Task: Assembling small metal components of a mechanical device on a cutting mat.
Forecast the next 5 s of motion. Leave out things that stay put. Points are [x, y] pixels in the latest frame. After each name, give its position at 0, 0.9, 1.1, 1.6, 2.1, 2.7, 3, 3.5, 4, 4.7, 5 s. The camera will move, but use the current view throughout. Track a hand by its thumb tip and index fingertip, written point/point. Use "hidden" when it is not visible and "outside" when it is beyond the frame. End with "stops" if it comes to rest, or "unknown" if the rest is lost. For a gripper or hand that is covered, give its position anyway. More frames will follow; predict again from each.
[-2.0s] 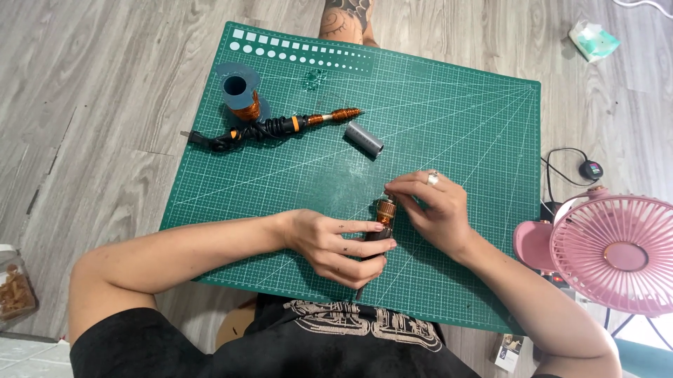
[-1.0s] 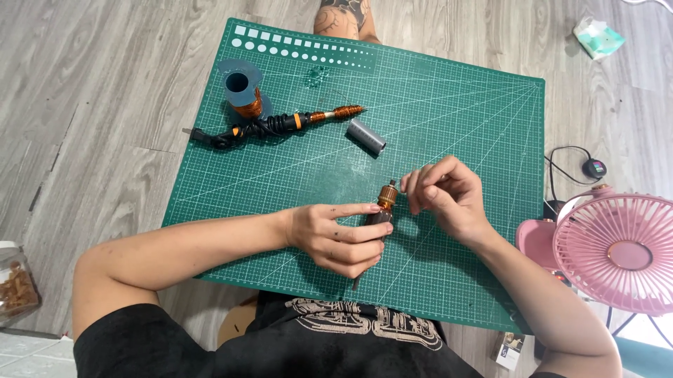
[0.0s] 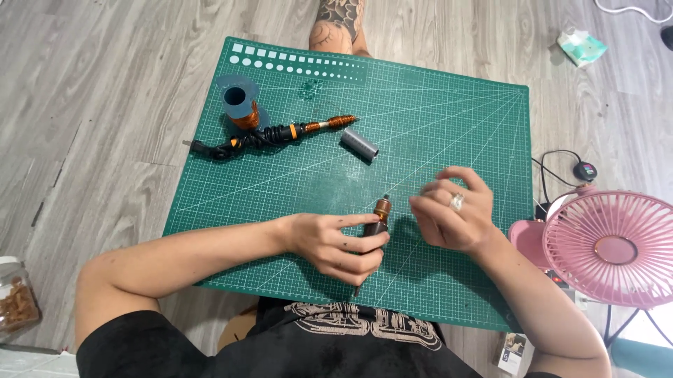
copper-wound motor armature: [374, 231] [378, 236] [372, 226] [375, 238] [344, 166] [337, 155] [335, 158] [358, 190] [359, 191] [357, 185] [357, 184]
left hand: [380, 260]/[373, 263] [382, 265]/[379, 265] [379, 256]/[377, 252] [379, 264]/[380, 266] [355, 172]/[350, 154] [346, 153]/[344, 141] [350, 156]/[349, 143] [374, 201]/[376, 179] [375, 200]/[376, 183] [367, 187]/[368, 170] [366, 188]/[367, 171]
right hand: [412, 202]/[409, 200] [406, 179]/[405, 181] [408, 175]/[414, 177] [430, 159]/[428, 160] [415, 177]/[420, 169] [453, 153]/[450, 159] [409, 192]/[411, 171] [383, 208]/[383, 189] [394, 201]/[383, 194] [401, 201]/[392, 206] [400, 199]/[396, 190]

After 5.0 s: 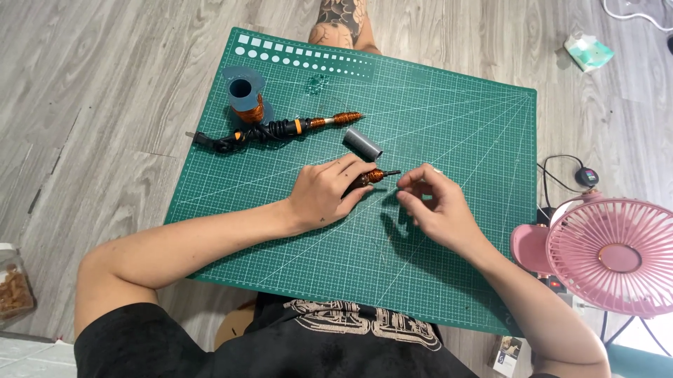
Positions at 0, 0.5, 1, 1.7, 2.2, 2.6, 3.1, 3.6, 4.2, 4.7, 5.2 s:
copper-wound motor armature: [360, 181] [356, 175] [369, 190] [369, 199] [357, 183] [365, 206] [367, 200] [360, 187] [362, 201] [353, 177] [353, 174]
left hand: [369, 185]/[371, 169] [369, 178]/[370, 160] [372, 186]/[379, 176] [373, 196]/[391, 196] [369, 190]/[373, 169] [375, 209]/[379, 196] [377, 205]/[385, 191] [373, 189]/[376, 174] [378, 204]/[377, 190] [370, 178]/[369, 166] [375, 177]/[374, 167]
right hand: [403, 198]/[399, 188] [398, 193]/[379, 191] [401, 187]/[386, 195] [409, 182]/[395, 191] [389, 201]/[378, 195] [395, 191]/[391, 190] [398, 192]/[395, 185] [392, 209]/[384, 202] [395, 201]/[387, 199] [393, 204]/[382, 188] [393, 203]/[376, 196]

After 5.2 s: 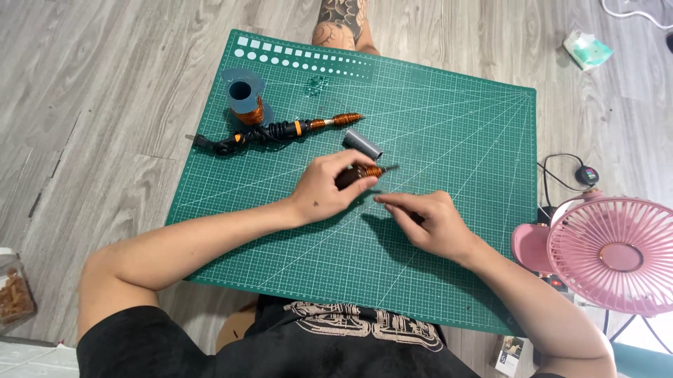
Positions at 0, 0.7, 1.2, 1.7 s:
copper-wound motor armature: [352, 175] [359, 199] [358, 195] [360, 216]
left hand: [375, 178]/[374, 168] [379, 202]/[375, 192] [379, 192]/[375, 193] [381, 230]/[381, 216]
right hand: [392, 204]/[376, 198] [394, 205]/[380, 199] [400, 191]/[395, 185] [389, 194]/[386, 193]

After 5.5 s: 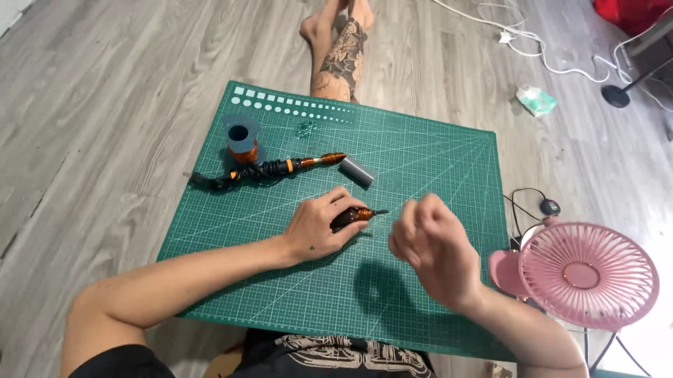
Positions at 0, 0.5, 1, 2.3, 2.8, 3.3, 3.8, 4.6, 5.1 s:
copper-wound motor armature: [348, 217] [358, 257] [360, 238] [363, 242] [366, 244] [365, 243] [364, 249] [364, 237] [360, 237]
left hand: [365, 224]/[364, 208] [376, 277]/[377, 277] [374, 267]/[369, 273] [368, 273]/[358, 280] [370, 276]/[358, 283] [368, 276]/[357, 281] [366, 288]/[358, 288] [370, 273]/[364, 270] [371, 268]/[366, 263]
right hand: [426, 228]/[431, 229] [388, 203]/[391, 191] [377, 234]/[352, 207] [392, 203]/[386, 212] [386, 222]/[371, 204] [377, 223]/[369, 218] [379, 237]/[375, 240] [376, 201]/[378, 199] [388, 197]/[384, 202]

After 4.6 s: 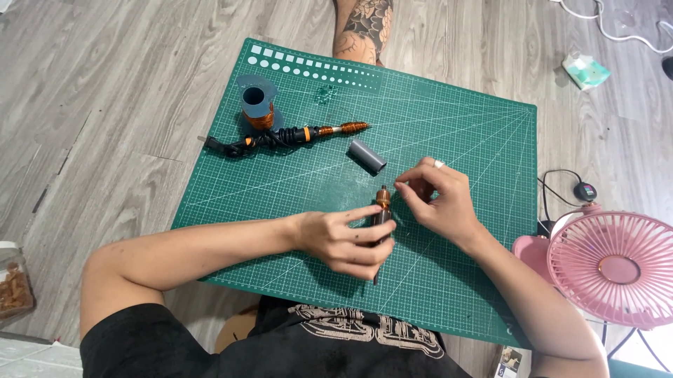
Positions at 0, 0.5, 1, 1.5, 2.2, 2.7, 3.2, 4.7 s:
copper-wound motor armature: [381, 222] [376, 221] [374, 220] [375, 225] [376, 226] [378, 227] [379, 229] [357, 180]
left hand: [385, 260]/[379, 256] [386, 253]/[381, 248] [384, 242]/[386, 240] [381, 230]/[387, 229] [375, 237]/[391, 230] [379, 239]/[392, 232] [376, 241]/[393, 235] [357, 166]/[367, 152]
right hand: [395, 184]/[398, 182] [409, 180]/[405, 185] [414, 186]/[415, 182] [407, 195]/[406, 175] outside outside outside [396, 196]/[383, 196]

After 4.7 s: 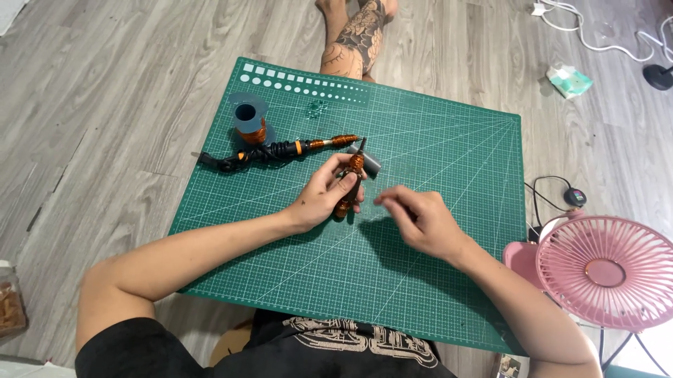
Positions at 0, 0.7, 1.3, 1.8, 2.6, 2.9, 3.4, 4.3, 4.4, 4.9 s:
copper-wound motor armature: [351, 185] [341, 177] stops
left hand: [351, 171]/[360, 158] [338, 157]/[341, 150] [336, 155]/[343, 152] [329, 151]/[339, 150] [334, 157]/[339, 151] [342, 161]/[338, 155] [350, 163]/[349, 154] [333, 149]/[334, 150] [333, 150]/[334, 151] [339, 153]/[339, 151]
right hand: [388, 198]/[376, 199] [369, 227]/[355, 236] [359, 234]/[347, 241] [369, 220]/[357, 224] [393, 200]/[395, 194] [398, 209]/[400, 207] [381, 233]/[378, 231] [366, 227]/[359, 231] [366, 225]/[357, 230] [410, 178]/[402, 176]

